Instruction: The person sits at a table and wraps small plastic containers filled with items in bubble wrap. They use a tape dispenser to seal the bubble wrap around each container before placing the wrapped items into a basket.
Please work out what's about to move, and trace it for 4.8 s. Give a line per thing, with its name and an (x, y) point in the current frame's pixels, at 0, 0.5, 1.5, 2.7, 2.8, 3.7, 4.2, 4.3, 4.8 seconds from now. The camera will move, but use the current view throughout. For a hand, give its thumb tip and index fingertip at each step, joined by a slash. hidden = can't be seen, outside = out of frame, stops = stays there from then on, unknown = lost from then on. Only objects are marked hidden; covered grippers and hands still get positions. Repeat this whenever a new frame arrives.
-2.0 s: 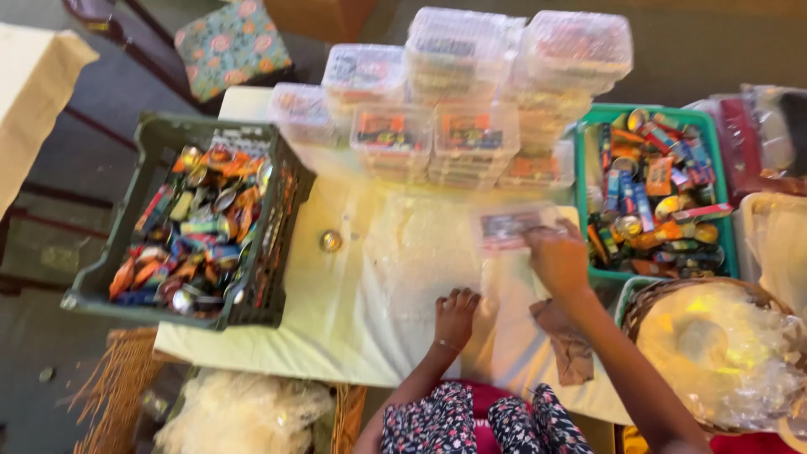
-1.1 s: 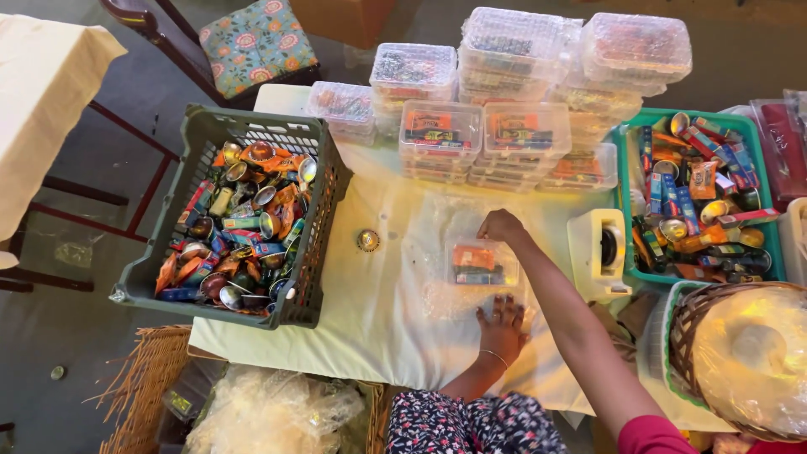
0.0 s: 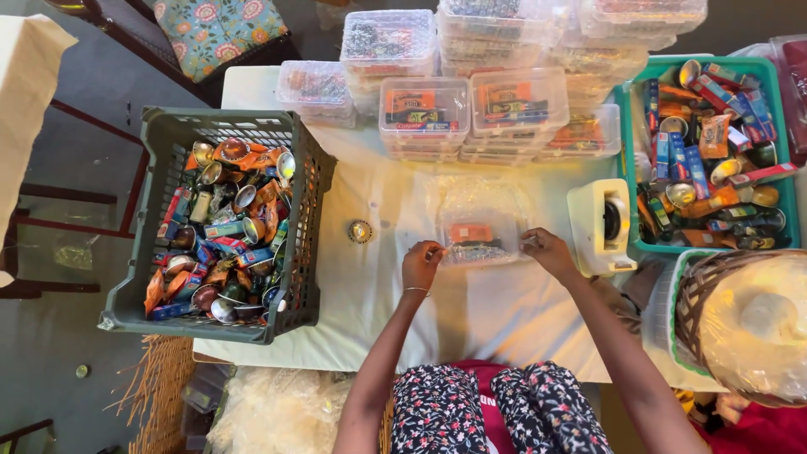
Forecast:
bubble wrap sheet: (479, 223) (467, 221) (471, 243) (474, 236) (481, 238) (474, 234) stops
left hand: (443, 251)/(439, 247) (478, 275)/(478, 258) (469, 255)/(473, 251) (469, 266)/(473, 250) (472, 266)/(476, 250) (467, 260)/(470, 247) stops
right hand: (522, 247)/(524, 240) (482, 198)/(478, 175) (498, 262)/(488, 256) (644, 250)/(657, 241) (631, 250)/(625, 251) (582, 300)/(576, 295) (475, 255)/(474, 260) (477, 249)/(476, 259) (478, 267)/(501, 285)

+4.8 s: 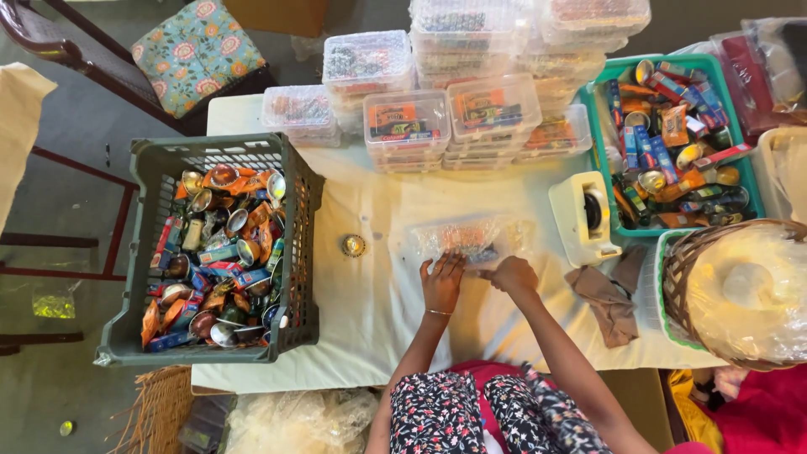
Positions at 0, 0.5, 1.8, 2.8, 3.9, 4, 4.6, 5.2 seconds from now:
clear plastic container with colorful items: (463, 242) (446, 250) (469, 254) (466, 260) (471, 260) stops
bubble wrap sheet: (467, 241) (446, 248) (468, 247) (465, 252) (469, 253) (468, 252) (470, 258) (472, 260)
left hand: (462, 267)/(463, 255) (464, 287)/(456, 280) (456, 241)/(445, 231) (451, 248)/(437, 241) (465, 258)/(459, 245) (465, 263)/(460, 250) (456, 251)/(460, 242) (458, 263)/(470, 255)
right hand: (474, 271)/(497, 286) (449, 239)/(450, 215) (468, 243)/(475, 226) (461, 246)/(476, 238) (484, 256)/(482, 244) (484, 252)/(481, 243) (480, 247)/(474, 240) (604, 242)/(612, 233)

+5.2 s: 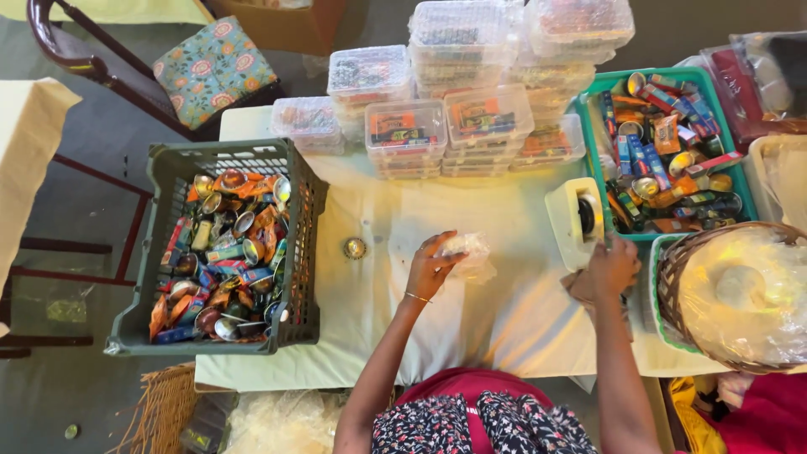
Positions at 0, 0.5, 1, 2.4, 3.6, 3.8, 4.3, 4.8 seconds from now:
clear plastic container with colorful items: (468, 260) (466, 252) (465, 250) (462, 250) (458, 241) (456, 242) (452, 258) (455, 281)
bubble wrap sheet: (468, 257) (466, 249) (466, 247) (462, 247) (457, 237) (457, 238) (457, 258) (456, 278)
left hand: (455, 260)/(466, 251) (452, 253)/(464, 241) (452, 250)/(462, 239) (453, 248)/(456, 244) (452, 243)/(452, 241) (449, 241)/(458, 229) (421, 254)/(411, 260) (425, 277)/(418, 287)
right hand: (600, 244)/(609, 236) (600, 244)/(606, 247) (603, 250)/(602, 250) (470, 254)/(469, 246) (465, 242)/(491, 212) (465, 245)/(497, 225) (512, 290)/(518, 279) (497, 286)/(493, 265)

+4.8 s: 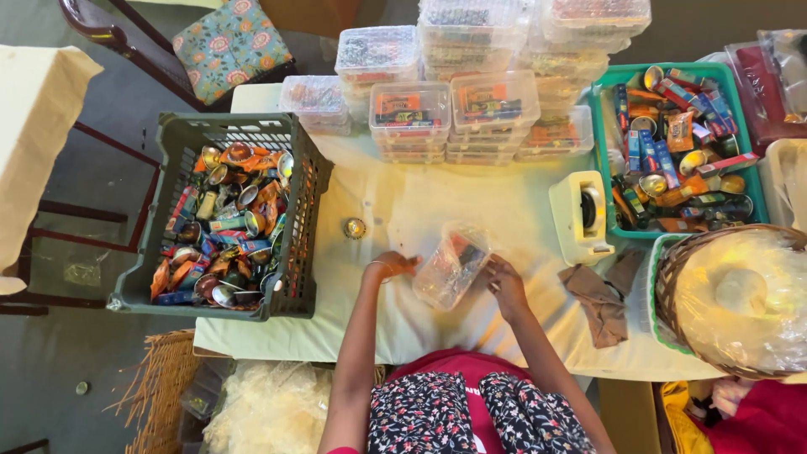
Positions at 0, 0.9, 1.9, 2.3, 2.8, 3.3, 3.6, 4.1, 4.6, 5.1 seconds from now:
clear plastic container with colorful items: (451, 269) (461, 257) (477, 241) (474, 234) (475, 228) (481, 232) stops
bubble wrap sheet: (453, 266) (461, 255) (477, 236) (474, 230) (473, 223) (481, 227) stops
left hand: (422, 263)/(415, 273) (467, 232)/(463, 218) (471, 240)/(462, 225) (473, 234)/(460, 222) (476, 226)/(457, 217) (489, 220)/(459, 214) (488, 222)/(461, 222) (466, 222)/(460, 199) (475, 220)/(473, 218) (470, 216)/(466, 225)
right hand: (493, 277)/(491, 256) (504, 249)/(504, 259) (490, 232)/(495, 229) (484, 252)/(489, 244) (472, 272)/(479, 266) (460, 296)/(461, 290) (482, 257)/(482, 252) (493, 227)/(496, 209) (490, 228)/(490, 215) (490, 221)/(489, 216)

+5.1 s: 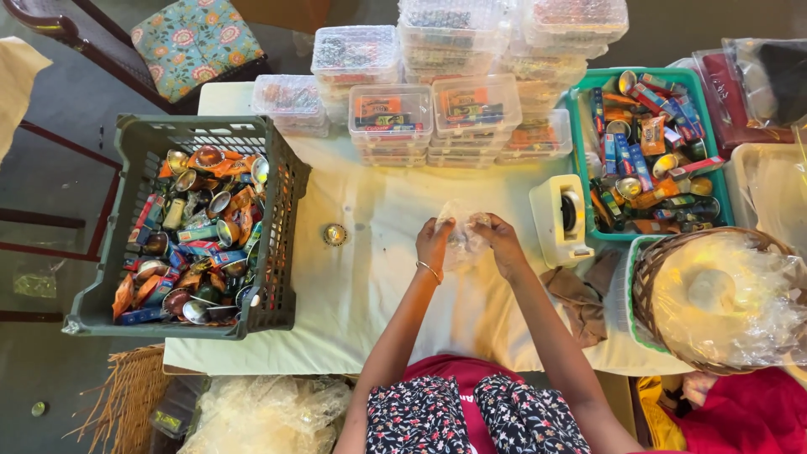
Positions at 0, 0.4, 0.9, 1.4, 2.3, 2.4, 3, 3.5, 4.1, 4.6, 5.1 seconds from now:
clear plastic container with colorful items: (463, 241) (465, 235) (472, 232) (465, 239) (479, 235) (477, 238) (471, 234) (473, 233) (471, 238) stops
bubble wrap sheet: (462, 235) (464, 230) (472, 226) (464, 233) (480, 231) (478, 234) (471, 233) (473, 232) (471, 237) stops
left hand: (452, 219)/(448, 228) (446, 217)/(446, 222) (458, 221)/(454, 220) (461, 219)/(456, 219) (467, 229)/(473, 214) (462, 226)/(470, 216) (470, 242)/(473, 224) (462, 243)/(467, 228) (462, 254)/(465, 238) stops
right hand: (473, 225)/(471, 220) (467, 239)/(472, 215) (476, 238)/(506, 215) (490, 226)/(491, 225) (484, 233)/(484, 222) (482, 229)/(483, 220) (493, 232)/(484, 220) (600, 245)/(629, 224) (584, 237)/(575, 240) (585, 257)/(577, 257) (519, 268)/(512, 268)

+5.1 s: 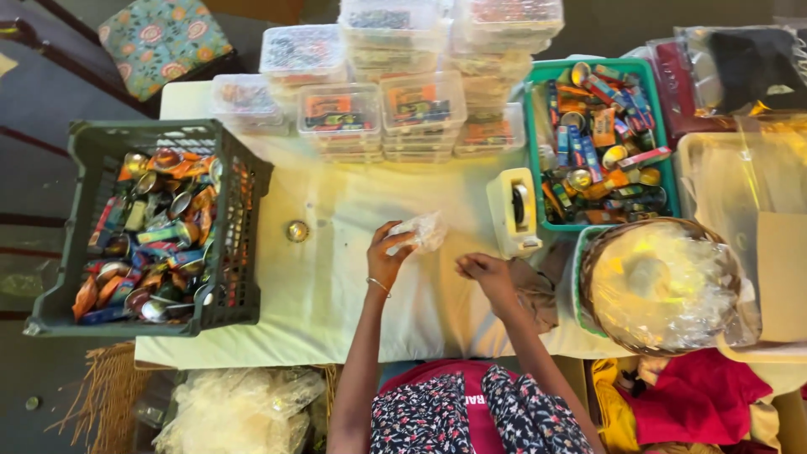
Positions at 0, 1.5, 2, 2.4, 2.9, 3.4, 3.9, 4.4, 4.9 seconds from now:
clear plastic container with colorful items: (417, 235) (407, 239) (405, 236) (408, 241) (405, 240) (412, 240) (423, 239) (416, 246) (430, 251)
bubble wrap sheet: (417, 233) (404, 238) (403, 235) (406, 240) (402, 240) (409, 239) (421, 239) (415, 245) (428, 249)
left hand: (413, 245)/(409, 231) (390, 253)/(375, 234) (376, 236)/(378, 233) (380, 238)/(362, 224) (374, 236)/(370, 229) (371, 243)/(373, 232) (382, 246)/(367, 229) (383, 252)/(372, 245) (419, 252)/(393, 239)
right hand: (466, 260)/(461, 260) (533, 237)/(532, 238) (528, 257)/(534, 256) (506, 291)/(502, 286) (381, 243)/(378, 233) (380, 242)/(372, 211) (374, 228)/(381, 225) (456, 243)/(453, 244) (473, 273)/(463, 270)

